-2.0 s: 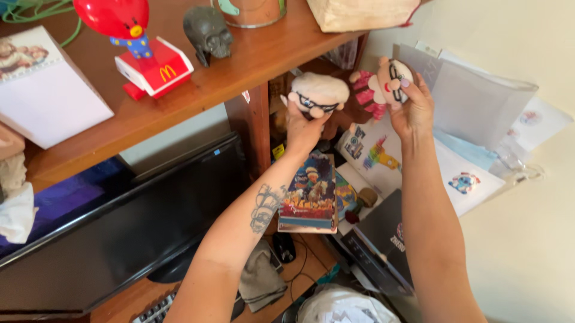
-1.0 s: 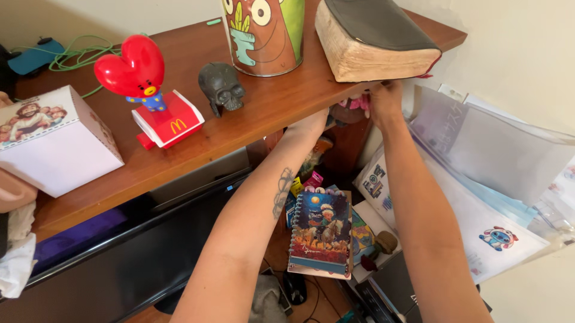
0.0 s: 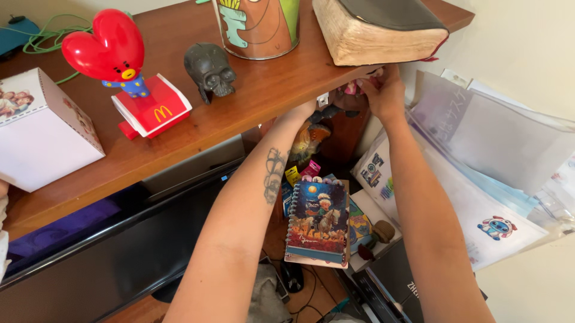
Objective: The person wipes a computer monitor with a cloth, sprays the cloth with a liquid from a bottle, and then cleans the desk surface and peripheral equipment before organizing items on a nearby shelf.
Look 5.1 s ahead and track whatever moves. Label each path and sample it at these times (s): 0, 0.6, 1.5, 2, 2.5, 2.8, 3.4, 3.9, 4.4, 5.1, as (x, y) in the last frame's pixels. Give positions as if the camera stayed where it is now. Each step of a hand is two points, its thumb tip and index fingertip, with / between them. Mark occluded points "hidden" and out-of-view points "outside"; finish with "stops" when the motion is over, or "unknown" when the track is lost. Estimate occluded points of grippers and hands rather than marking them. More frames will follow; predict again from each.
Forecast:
plush doll in pink dress: (356, 85) (358, 85) (354, 105) stops
small potted artificial rose: (377, 237) (377, 237) (377, 237) (377, 237) (373, 249) (364, 233) (328, 143) (299, 116) hidden hidden
left hand: (316, 82)/(314, 73) (315, 90)/(310, 85) (332, 147)/(344, 119) (343, 255)/(342, 223) (327, 249)/(320, 223) (328, 254)/(322, 228) (305, 213)/(296, 181) (304, 177)/(294, 133) (310, 169)/(305, 135) (299, 182)/(301, 149)
right hand: (361, 81)/(381, 56) (354, 82)/(364, 65) (366, 123)/(383, 107) (376, 251)/(378, 222) (385, 270)/(371, 238) (376, 250)/(369, 230) (332, 171)/(327, 148) (299, 103)/(308, 89) (280, 100)/(288, 94) (286, 120)/(288, 108)

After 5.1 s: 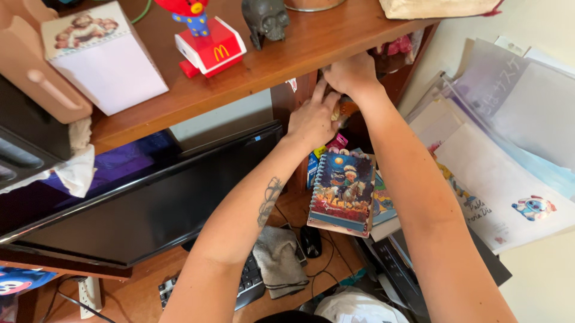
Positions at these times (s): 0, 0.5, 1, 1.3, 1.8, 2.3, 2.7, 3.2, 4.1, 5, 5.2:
small potted artificial rose: hidden (341, 70) (364, 66) hidden hidden hidden hidden hidden hidden hidden hidden
stack of books with illustrated spiral notebook: (342, 192) (342, 192) (342, 192) (348, 192) (357, 188) (358, 189) (347, 195) (296, 269) outside outside outside
left hand: (335, 125)/(339, 92) (338, 125)/(339, 94) (340, 166)/(337, 141) (328, 186)/(310, 169) (341, 201)/(339, 195) (343, 205)/(344, 200) (334, 224)/(328, 202) (270, 285)/(263, 256) outside outside outside
right hand: (325, 63)/(327, 52) (336, 74)/(339, 58) (375, 135)/(377, 127) (381, 189)/(387, 177) (376, 176)/(398, 191) (367, 185)/(386, 202) (362, 197)/(366, 187) (304, 286)/(311, 257) outside outside outside

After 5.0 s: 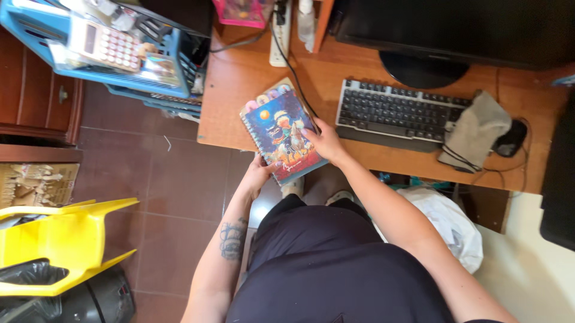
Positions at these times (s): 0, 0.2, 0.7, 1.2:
stack of books with illustrated spiral notebook: (284, 133) (265, 122) (260, 117) (266, 128)
left hand: (279, 164)/(275, 152) (255, 143)/(256, 132) (250, 139)/(234, 116) (351, 165)/(360, 147)
right hand: (302, 130)/(304, 118) (289, 131)/(293, 123) (292, 139)/(294, 132) (374, 150)/(377, 141)

